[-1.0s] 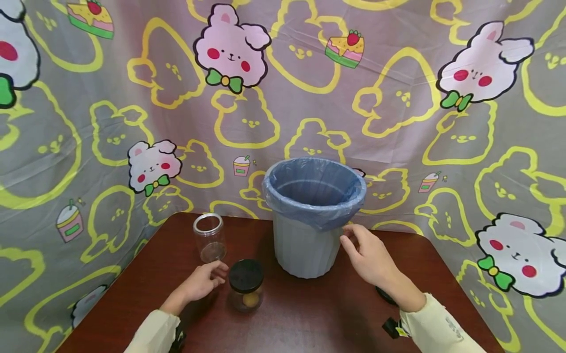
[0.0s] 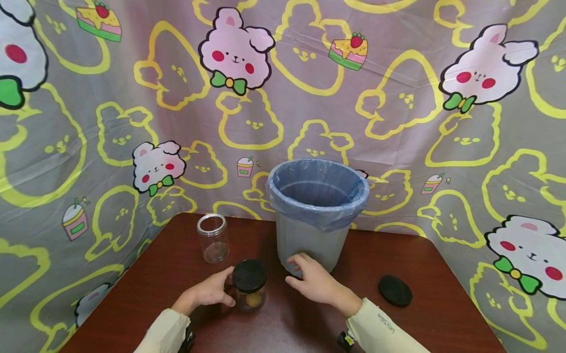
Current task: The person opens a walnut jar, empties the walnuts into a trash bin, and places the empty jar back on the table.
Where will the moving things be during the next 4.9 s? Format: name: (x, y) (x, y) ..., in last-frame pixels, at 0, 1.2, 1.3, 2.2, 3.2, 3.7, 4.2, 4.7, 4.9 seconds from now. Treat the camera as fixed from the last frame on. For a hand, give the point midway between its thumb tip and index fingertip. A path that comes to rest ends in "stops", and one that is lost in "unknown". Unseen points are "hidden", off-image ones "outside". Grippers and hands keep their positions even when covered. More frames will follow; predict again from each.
clear plastic jar of walnuts: (250, 294) (249, 294) (249, 294) (253, 293) (270, 288) (279, 289) (285, 288) (290, 287) (292, 286)
black round jar lid: (249, 276) (249, 275) (249, 274) (254, 273) (278, 274) (290, 275) (295, 275) (301, 273) (303, 272)
left hand: (239, 291) (248, 289) (248, 290) (252, 285) (264, 293) (273, 291) (280, 292) (285, 291) (287, 291)
right hand: (286, 271) (258, 281) (258, 281) (264, 280) (288, 280) (298, 281) (303, 280) (306, 277) (307, 276)

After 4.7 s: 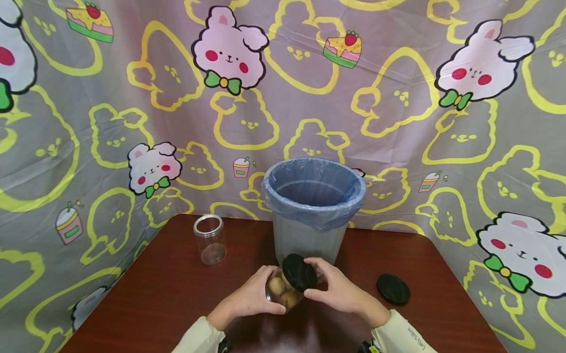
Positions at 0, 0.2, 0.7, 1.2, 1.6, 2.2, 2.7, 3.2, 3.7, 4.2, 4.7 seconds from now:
clear plastic jar of walnuts: (287, 286) (290, 286) (296, 284) (303, 283) (306, 282) (308, 282) (307, 283) (306, 288) (305, 291) (305, 287) (303, 287)
black round jar lid: (299, 273) (301, 272) (308, 271) (316, 272) (319, 270) (322, 272) (321, 274) stops
left hand: (283, 291) (285, 291) (291, 289) (299, 290) (303, 290) (304, 290) (304, 293) (305, 296) (304, 300) (302, 294) (301, 294)
right hand: (304, 277) (305, 276) (310, 273) (312, 270) (314, 266) (317, 270) (314, 273) (313, 280) (314, 282) (316, 273) (314, 275)

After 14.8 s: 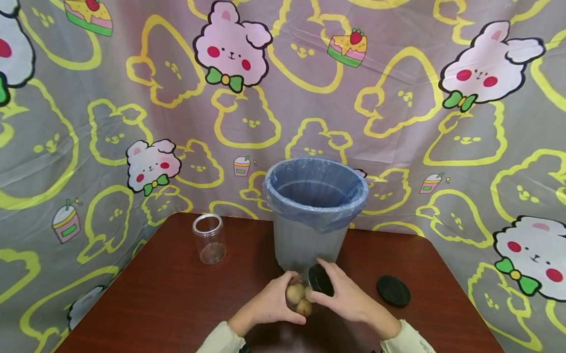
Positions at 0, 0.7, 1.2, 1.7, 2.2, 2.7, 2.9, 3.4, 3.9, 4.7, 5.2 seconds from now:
clear plastic jar of walnuts: (305, 291) (306, 295) (305, 297) (303, 295) (300, 295) (296, 294) (292, 292) (287, 290) (282, 289) stops
black round jar lid: (321, 281) (322, 286) (323, 289) (324, 287) (327, 285) (333, 285) (336, 284) (341, 285) (349, 286) (354, 290) (354, 299)
left hand: (303, 299) (303, 301) (302, 303) (301, 302) (297, 302) (290, 300) (286, 299) (280, 297) (277, 296) stops
right hand: (314, 276) (314, 283) (314, 288) (316, 285) (319, 282) (325, 282) (328, 283) (335, 284) (341, 286) (346, 289) (348, 300)

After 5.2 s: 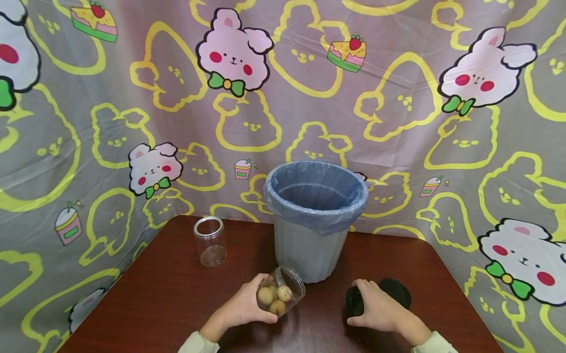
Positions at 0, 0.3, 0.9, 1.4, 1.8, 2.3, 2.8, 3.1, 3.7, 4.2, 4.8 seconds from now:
clear plastic jar of walnuts: (281, 292) (282, 292) (281, 292) (283, 292) (283, 292) (282, 292) (282, 292) (282, 291) (282, 286) (277, 273) (269, 249)
left hand: (275, 300) (275, 299) (275, 299) (276, 299) (276, 300) (275, 299) (276, 299) (276, 299) (276, 294) (271, 280) (265, 257)
right hand: (348, 303) (347, 307) (344, 311) (342, 311) (343, 311) (342, 308) (342, 307) (341, 307) (342, 305) (343, 292) (355, 262)

